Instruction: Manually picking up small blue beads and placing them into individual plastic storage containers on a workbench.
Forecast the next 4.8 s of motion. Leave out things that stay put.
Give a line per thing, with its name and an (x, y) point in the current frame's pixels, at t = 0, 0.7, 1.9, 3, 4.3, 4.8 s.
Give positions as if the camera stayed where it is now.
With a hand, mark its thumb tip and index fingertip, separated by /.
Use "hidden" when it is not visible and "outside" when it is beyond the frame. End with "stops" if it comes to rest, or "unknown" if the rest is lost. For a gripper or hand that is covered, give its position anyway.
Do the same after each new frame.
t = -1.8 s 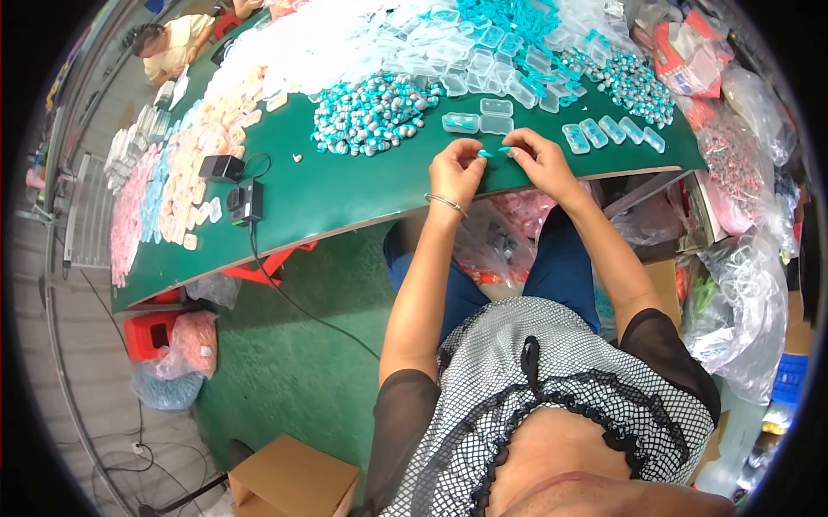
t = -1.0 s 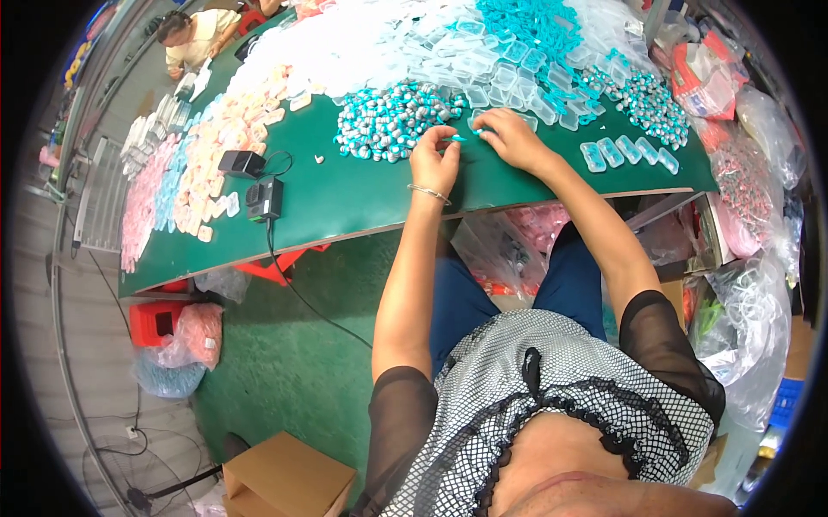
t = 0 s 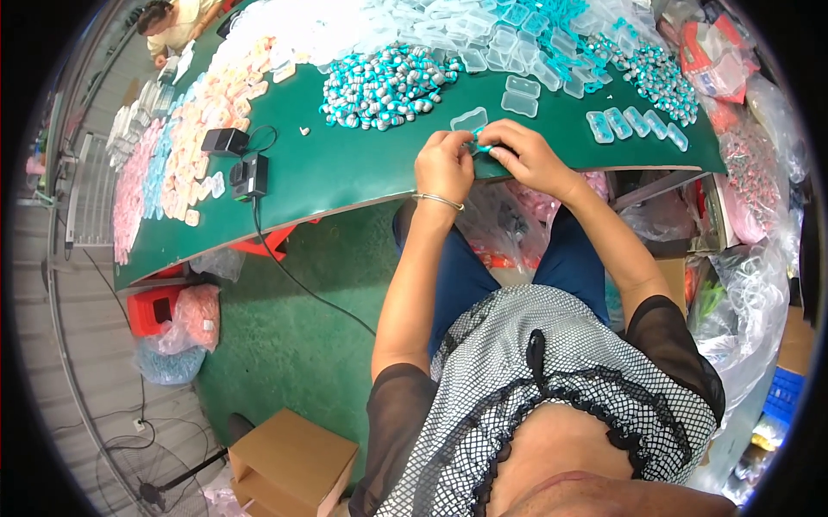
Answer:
clear plastic case with blue parts: (472, 131) (476, 128) (482, 124) (483, 121) (496, 124) (496, 124)
left hand: (462, 148)/(467, 134) (475, 146)/(470, 134) (467, 132)/(452, 111) (481, 134)/(466, 103) (484, 134)/(475, 126) (489, 139)/(482, 129)
right hand: (495, 150)/(484, 140) (492, 143)/(490, 134) (495, 142)/(496, 138) (496, 123)/(494, 118) (518, 120)/(510, 107) (518, 125)/(510, 112)

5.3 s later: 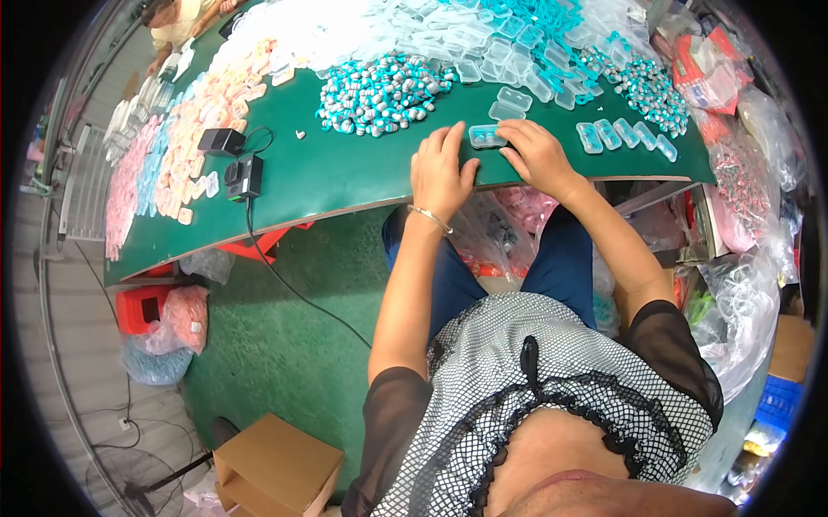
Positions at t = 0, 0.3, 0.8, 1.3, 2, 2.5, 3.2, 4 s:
clear plastic case with blue parts: (486, 136) (489, 139) (496, 160) (580, 126) hidden hidden hidden hidden
closed filled plastic case: (589, 137) (589, 137) (589, 137) (592, 141) (613, 142) (600, 139) hidden hidden
closed filled plastic case: (608, 134) (608, 134) (608, 134) (608, 134) (613, 130) (593, 126) hidden hidden
closed filled plastic case: (626, 133) (626, 133) (626, 133) (626, 133) (626, 133) (616, 122) (508, 254) hidden
closed filled plastic case: (644, 136) (644, 136) (644, 136) (644, 136) (637, 136) (621, 123) (510, 249) hidden
closed filled plastic case: (666, 147) (666, 147) (666, 147) (663, 145) (644, 143) (627, 127) (512, 243) hidden
left hand: (474, 155)/(465, 130) (480, 147)/(473, 129) (494, 167)/(486, 153) (583, 136)/(582, 118) (609, 145)/(607, 110) (601, 150)/(590, 113) (488, 249)/(477, 231) (494, 244)/(492, 225)
right hand: (508, 148)/(503, 132) (500, 150)/(499, 130) (510, 167)/(506, 150) (653, 158)/(657, 138) (633, 149)/(637, 126) (616, 136)/(621, 109) (512, 260)/(505, 241) (511, 207)/(512, 196)

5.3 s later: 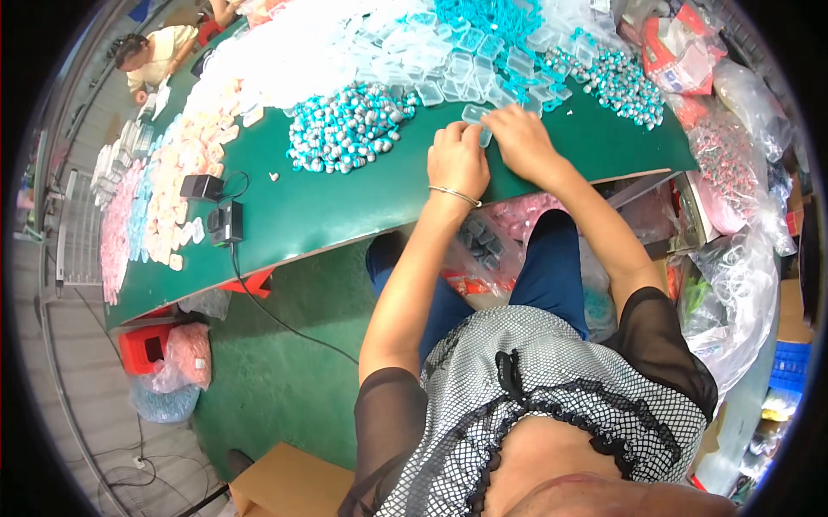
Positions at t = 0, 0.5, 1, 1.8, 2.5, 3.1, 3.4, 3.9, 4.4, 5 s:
clear hinged plastic case: (477, 124) (480, 134) (442, 154) (427, 155) (412, 162) (372, 170) (371, 173) (376, 184) stops
clear hinged plastic case: hidden (498, 104) (485, 148) (476, 153) (461, 163) (416, 172) (416, 173) (400, 167) (402, 173) (419, 175)
clear hinged plastic case: hidden hidden hidden hidden (431, 93) (467, 157) (458, 163) (454, 164) (450, 167) (446, 167)
clear hinged plastic case: hidden hidden hidden hidden hidden hidden hidden (471, 120) (482, 142) (507, 127)
clear hinged plastic case: hidden hidden hidden hidden hidden hidden hidden (486, 109) (499, 135) (525, 135)
blue plastic clip: hidden hidden (493, 132) (483, 157) (470, 171) (429, 178) (424, 181) hidden hidden (416, 186)
left hand: (478, 148)/(479, 127) (491, 151)/(480, 142) (449, 185)/(443, 180) (475, 182)/(466, 151) (466, 191)/(453, 163) (424, 200)/(412, 172) (422, 199)/(412, 172) (460, 189)/(457, 168) (464, 183)/(459, 162) (498, 149)/(489, 136)
right hand: (501, 134)/(486, 119) (501, 121)/(503, 111) (506, 167)/(501, 164) (498, 159)/(489, 147) (447, 112)/(443, 98) (492, 160)/(485, 158) (486, 141)/(473, 133) (488, 137)/(484, 132) (505, 155)/(501, 131) (516, 156)/(532, 149)

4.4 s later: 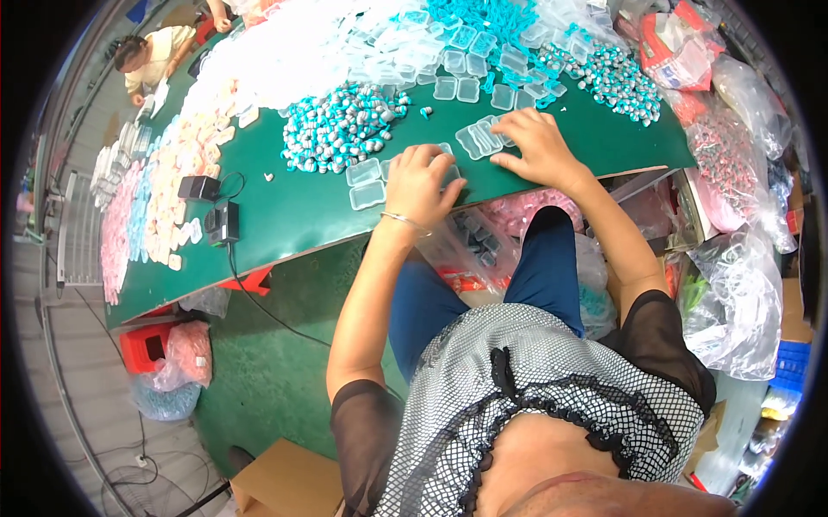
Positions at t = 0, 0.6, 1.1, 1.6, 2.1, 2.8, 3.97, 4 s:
clear hinged plastic case: (391, 173) (417, 172) stops
clear hinged plastic case: (474, 141) (510, 125) (519, 143) (494, 156) (488, 156) (481, 155) stops
clear hinged plastic case: (493, 133) (520, 133) (530, 140) (506, 147) (499, 152) hidden (508, 150) (508, 150)
clear hinged plastic case: (514, 98) (514, 98) (514, 98) (514, 98) (527, 127) (531, 145) hidden hidden
clear hinged plastic case: hidden hidden hidden hidden (545, 89) (537, 88) (553, 144) (551, 143)
blue plastic clip: hidden hidden hidden hidden hidden (549, 89) (547, 137) (548, 133)
left hand: (458, 181)/(452, 160) (492, 147)/(484, 134) (483, 164)/(483, 160) (473, 185)/(469, 171) (489, 181)/(487, 167) (524, 176)/(526, 157) (543, 165)/(541, 151) (542, 165)/(541, 149)
right hand: (499, 153)/(495, 129) (511, 154)/(527, 147) (551, 161)/(553, 156) (532, 149)/(527, 140) (539, 153)/(538, 144) (560, 103)/(557, 95) (563, 145)/(567, 141) (563, 144)/(567, 140)

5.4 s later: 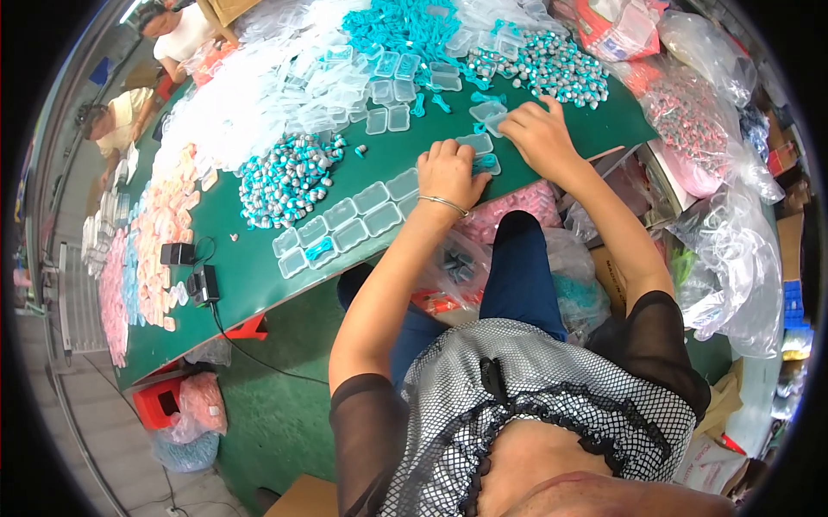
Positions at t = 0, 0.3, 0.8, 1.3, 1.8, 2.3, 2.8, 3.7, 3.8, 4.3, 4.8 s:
clear hinged plastic case: (492, 118) (516, 144) (511, 150) (505, 145) (497, 144) (504, 142) stops
clear hinged plastic case: hidden hidden hidden hidden hidden (523, 126) (503, 151) (528, 125) (529, 126) (527, 129) (535, 134)
clear hinged plastic case: (445, 76) (445, 76) (445, 76) (445, 76) (445, 76) (445, 76) (445, 76) (445, 76) (445, 76) (453, 80) (521, 115)
blue plastic clip: hidden (491, 94) (488, 94) (509, 151) (500, 154) (510, 149) stops
blue plastic clip: (486, 97) (486, 97) (486, 97) (486, 97) (491, 115) (478, 113) (466, 140) (448, 182) stops
left hand: (484, 177)/(473, 157) (481, 179)/(470, 158) (499, 175)/(491, 153) (503, 172)/(494, 152) (476, 133)/(469, 121) (463, 119)/(461, 120) (435, 187)/(432, 187) (449, 135)/(442, 130) (447, 118)/(443, 112) (439, 92)/(443, 91) (491, 109)/(499, 102)
right hand: (514, 133)/(506, 130) (533, 166)/(526, 164) (495, 100)/(494, 91) (525, 153)/(522, 147) (514, 151)/(511, 146) (511, 127)/(506, 123) (440, 114)/(436, 110) (557, 141)/(547, 135) (558, 139)/(545, 134) (544, 122)/(535, 117) (552, 130)/(544, 116)

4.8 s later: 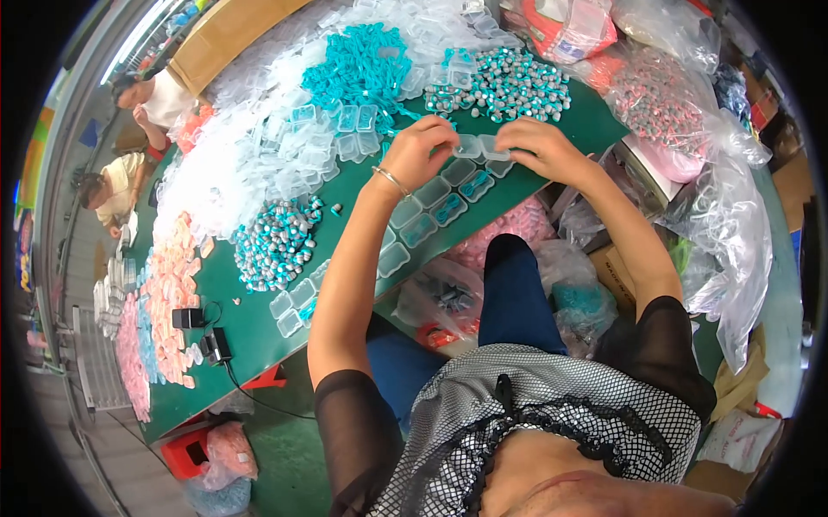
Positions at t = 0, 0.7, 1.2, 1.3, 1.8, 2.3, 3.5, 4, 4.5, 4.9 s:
clear hinged plastic case: (481, 147) (521, 143) stops
blue plastic clip: hidden (444, 124) (446, 124) (445, 124) (418, 120) (443, 128) (525, 139) (521, 155) (505, 165) (487, 177)
blue plastic clip: hidden (403, 147) (403, 144) (406, 145) (404, 143) (414, 143) (453, 163) (451, 169) (422, 180) (363, 241)
blue plastic clip: hidden hidden hidden hidden hidden hidden hidden hidden (431, 179) (397, 239)
left hand: (450, 149)/(455, 140) (503, 185)/(492, 153) (420, 152)/(394, 142) (425, 153)/(394, 145) (406, 157)/(394, 150) (416, 152)/(409, 155) (452, 175)/(446, 173) (450, 180)/(445, 178) (420, 189)/(419, 187) (360, 246)/(357, 242)
right hand: (514, 155)/(503, 145) (544, 164)/(534, 157) (463, 133)/(461, 121) (454, 135)/(457, 123) (429, 129)/(434, 122) (454, 133)/(451, 125) (531, 149)/(515, 136) (536, 152)/(529, 142) (435, 186)/(425, 170) (407, 236)/(403, 228)

